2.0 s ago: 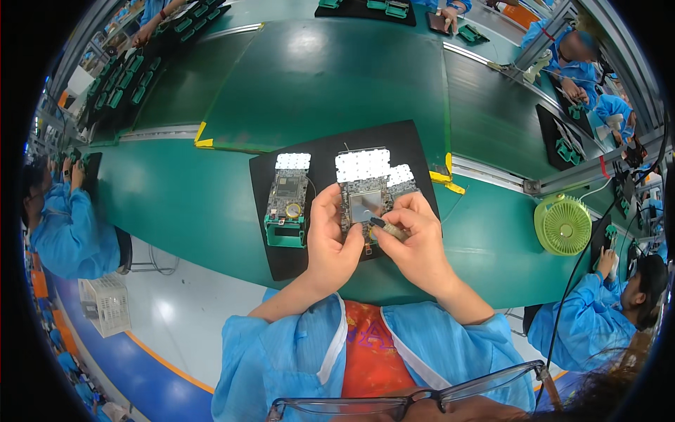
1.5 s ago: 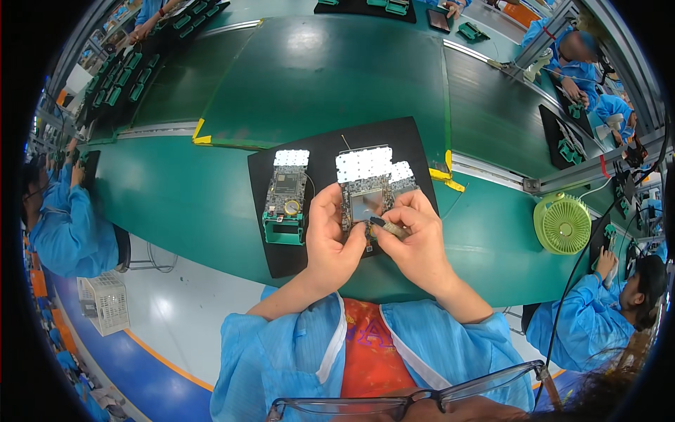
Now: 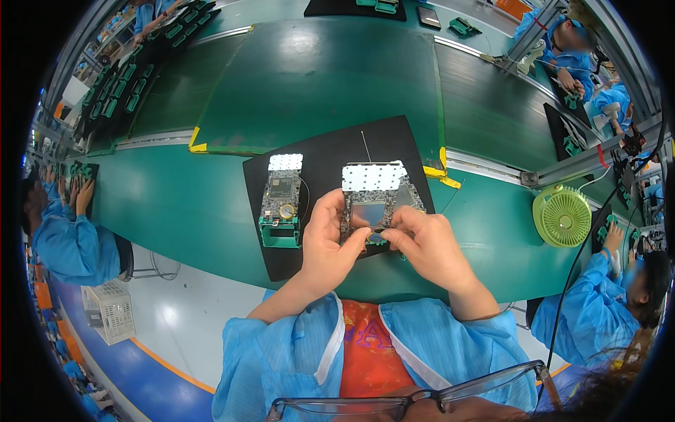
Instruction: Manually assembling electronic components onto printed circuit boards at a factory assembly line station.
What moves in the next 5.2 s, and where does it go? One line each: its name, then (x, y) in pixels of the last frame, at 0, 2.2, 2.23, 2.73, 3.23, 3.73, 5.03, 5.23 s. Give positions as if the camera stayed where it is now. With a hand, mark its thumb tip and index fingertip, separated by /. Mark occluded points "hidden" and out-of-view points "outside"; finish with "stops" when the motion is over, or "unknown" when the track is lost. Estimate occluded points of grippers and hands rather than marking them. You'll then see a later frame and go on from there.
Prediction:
metal tweezers: (388, 229) (393, 219) (393, 219) (394, 221) (397, 214) (397, 224) (428, 196) (423, 201)
circuit board with green base: (369, 208) (387, 210) (387, 211) (388, 211) (380, 217) (390, 219) (332, 191) (332, 191)
circuit board with green base: (408, 195) (408, 195) (408, 195) (408, 195) (408, 195) (408, 195) (398, 200) (368, 184)
left hand: (365, 233)/(351, 192) (363, 222)/(367, 217) (363, 222)/(367, 217) (363, 223)/(367, 217) (358, 220)/(361, 216) (369, 227)/(369, 225) (379, 210)/(380, 197) (345, 193)/(345, 175)
right hand: (386, 235)/(395, 232) (380, 223)/(385, 221) (380, 223)/(385, 222) (382, 224)/(385, 218) (389, 228)/(399, 210) (396, 229)/(409, 225) (415, 203)/(421, 196) (416, 203)/(422, 213)

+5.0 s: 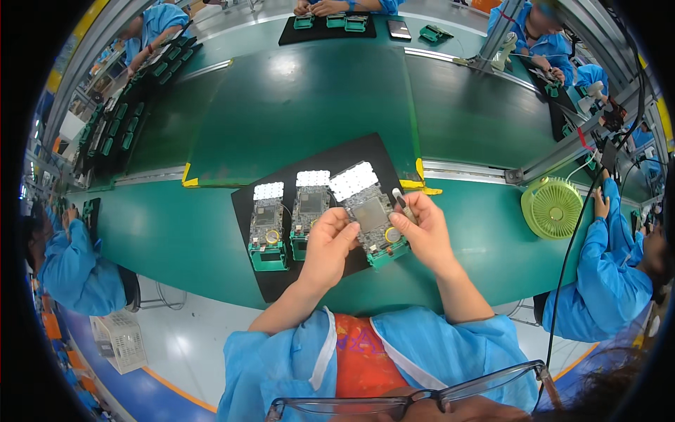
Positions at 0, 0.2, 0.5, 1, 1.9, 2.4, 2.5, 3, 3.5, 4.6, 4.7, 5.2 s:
metal tweezers: (404, 207) (400, 212) (427, 191) (398, 231) (394, 231) (399, 236) (399, 236) (419, 224) (359, 279) (308, 260) (307, 244) (183, 211)
circuit board with green base: (267, 225) (267, 225) (267, 225) (267, 225) (267, 225) (267, 225) (267, 225) (267, 225) (267, 225) (262, 220) (266, 181) (266, 181)
circuit board with green base: (310, 213) (310, 213) (310, 213) (310, 213) (310, 213) (310, 213) (310, 213) (310, 213) (310, 213) (309, 221) (317, 188) (317, 188)
circuit board with green base: (369, 214) (337, 203) (354, 226) (380, 223) (386, 231) (388, 230) (387, 230) (386, 213) (367, 206) (372, 218) (376, 202) (376, 202)
black foam tray: (327, 208) (327, 208) (327, 208) (327, 208) (327, 208) (327, 208) (327, 208) (327, 208) (327, 208) (314, 217) (322, 186) (322, 186)
left hand: (357, 225)/(358, 214) (322, 213)/(320, 197) (334, 229)/(342, 216) (365, 235)/(366, 230) (364, 236)/(366, 234) (372, 237)/(372, 236) (375, 236)/(371, 237) (369, 224)/(365, 200) (254, 252)/(232, 237) (249, 306)/(256, 299) (239, 300)/(244, 294) (215, 262)/(218, 256)
right hand: (392, 215)/(397, 208) (393, 215)/(400, 224) (412, 194)/(414, 188) (380, 236)/(385, 232) (386, 241)/(397, 227) (397, 239)/(410, 233) (392, 241)/(408, 234) (405, 228)/(419, 218) (352, 293)/(360, 295) (279, 262)/(283, 243) (278, 240)/(284, 222) (175, 214)/(178, 212)

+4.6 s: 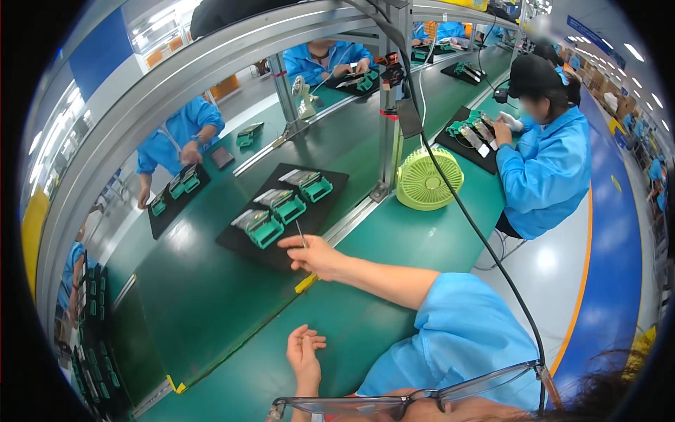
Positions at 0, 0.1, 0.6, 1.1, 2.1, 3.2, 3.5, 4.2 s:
metal tweezers: (302, 236) (293, 233) (201, 251) (158, 274) (151, 299) (159, 351) (177, 357) (273, 307)
circuit board with green base: (256, 226) (238, 208) stops
circuit board with green base: (281, 204) (263, 196) stops
black foam tray: (283, 214) (264, 202) stops
black foam tray: (176, 198) (176, 198) (176, 198) (176, 198) (176, 198) (158, 291) (162, 300) (224, 327)
circuit board with green base: (158, 205) (158, 205) (158, 205) (158, 205) (158, 205) (141, 268) (138, 284) (190, 329)
circuit board with green base: (176, 187) (176, 187) (176, 187) (176, 187) (176, 187) (155, 284) (157, 295) (215, 308)
circuit board with green base: (191, 178) (191, 178) (191, 178) (191, 178) (191, 178) (158, 307) (171, 312) (236, 294)
left hand: (306, 336)/(306, 326) (296, 348)/(295, 339) (255, 357)/(253, 349) (252, 363)/(252, 355) (269, 372)/(268, 368) (271, 357)/(268, 349) (271, 359)/(267, 350) (199, 360)/(197, 353)
right hand: (288, 255)/(280, 247) (276, 247)/(271, 237) (195, 261)/(196, 267) (208, 313)/(148, 278) (244, 351)/(132, 294) (166, 356)/(154, 338) (190, 360)/(171, 346) (281, 299)/(267, 301)

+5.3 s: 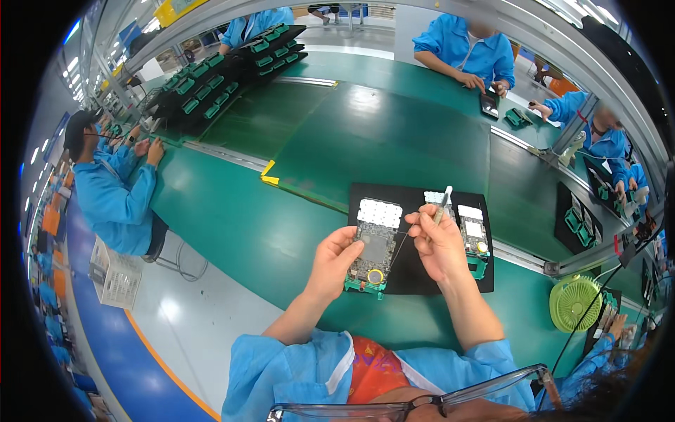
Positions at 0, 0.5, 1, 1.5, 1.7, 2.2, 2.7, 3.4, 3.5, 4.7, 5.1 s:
metal tweezers: (442, 207) (433, 230) (420, 244) (420, 250) (421, 251) (422, 244) (425, 251) (462, 224) (477, 225) (463, 208) (469, 228)
circuit board with green base: (373, 246) (389, 240) (405, 243) (416, 246) (417, 247) (415, 246) (419, 247) (394, 239) (390, 238) hidden (413, 222)
circuit board with green base: (436, 203) (436, 203) (436, 203) (436, 203) (436, 203) (436, 203) (436, 203) (436, 203) (436, 203) (416, 238) (420, 245)
left hand: (359, 244)/(364, 231) (375, 242)/(379, 237) (387, 251)/(390, 244) (394, 255)/(399, 248) (395, 255)/(399, 248) (389, 248)/(391, 250) (392, 248)/(392, 252) (375, 228)/(369, 227) (372, 227)/(364, 219) (402, 228)/(406, 217) (402, 243)/(404, 235)
right hand: (425, 215)/(423, 212) (411, 239)/(410, 238) (405, 249)/(408, 249) (409, 251)/(412, 249) (409, 253)/(412, 250) (416, 255)/(426, 240) (415, 253)/(430, 249) (454, 232)/(470, 225) (466, 226)/(481, 220) (449, 218)/(451, 220) (446, 234)/(446, 234)

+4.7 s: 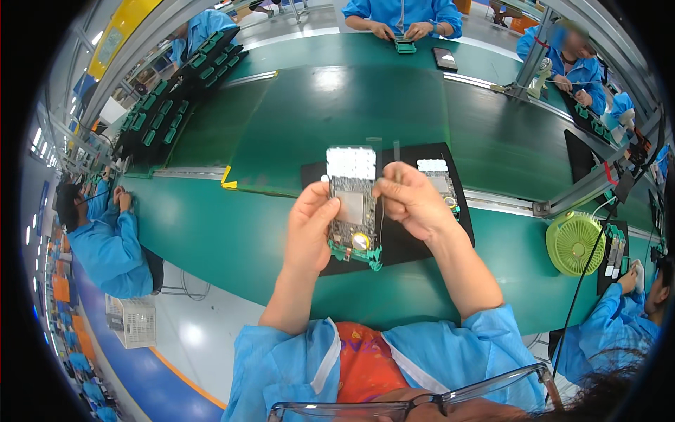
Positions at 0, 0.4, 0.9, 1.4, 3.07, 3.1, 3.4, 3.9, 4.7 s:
metal tweezers: (398, 164) (404, 185) (370, 212) (370, 212) (409, 208) (408, 204) (426, 188) (418, 189) (374, 220)
circuit board with green base: (353, 207) (358, 213) (370, 212) (372, 213) (394, 216) (393, 215) (374, 226) stops
circuit board with green base: (405, 44) (405, 44) (405, 44) (405, 44) (405, 44) (405, 44) (405, 44) (312, 155) (297, 217)
left hand: (335, 201)/(337, 188) (342, 215)/(343, 206) (352, 220)/(356, 213) (354, 221)/(357, 218) (377, 211)/(375, 217) (378, 209)/(376, 213) (353, 184)/(338, 156) (307, 150)/(306, 132) (292, 199)/(298, 193)
right hand: (383, 178)/(389, 179) (378, 197)/(380, 197) (370, 219)/(371, 211) (370, 219)/(372, 212) (405, 214)/(418, 207) (410, 208)/(422, 201) (424, 194)/(436, 187) (418, 197)/(430, 187) (377, 230)/(379, 211)

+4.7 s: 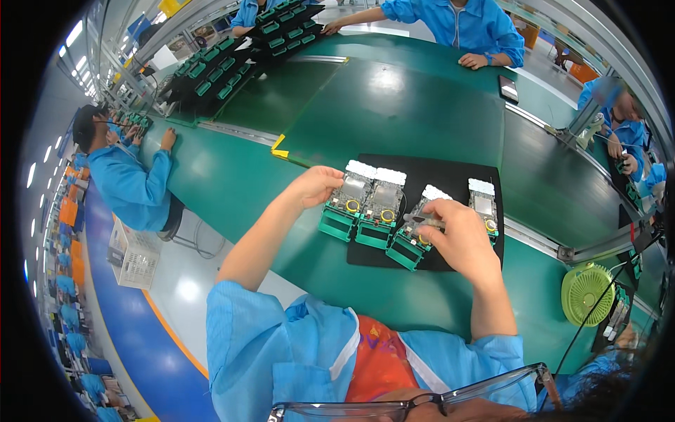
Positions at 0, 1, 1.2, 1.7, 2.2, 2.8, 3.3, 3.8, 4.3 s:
metal tweezers: (425, 220) (509, 196) (496, 195) (476, 207) (464, 213) (464, 199) (468, 220) (457, 230) (455, 230)
black foam tray: (426, 213) (426, 213) (430, 213) (410, 213) (389, 213) stops
circuit board with green base: (382, 208) (382, 208) (395, 212) (377, 190) (348, 204) stops
circuit board with green base: (418, 228) (418, 228) (431, 227) (411, 223) (396, 220) stops
circuit board with green base: (483, 211) (483, 211) (482, 214) (470, 222) (460, 222) (454, 234) (455, 234) (464, 235) (462, 236)
circuit board with green base: (347, 199) (355, 214) (354, 215) (330, 201) stops
left hand: (344, 181)/(352, 177) (340, 201)/(337, 187) (340, 202)/(339, 192) (384, 188)/(374, 164) (436, 223)/(426, 189) (426, 231)/(429, 218) (423, 228)/(427, 219) (431, 233)/(439, 225) (430, 234)/(436, 227)
right hand: (426, 231)/(432, 214) (514, 207)/(511, 205) (504, 213)/(501, 214) (479, 218)/(478, 224) (461, 219)/(458, 227) (455, 209)/(458, 210) (452, 224)/(453, 224) (446, 231)/(450, 228) (444, 232)/(446, 229)

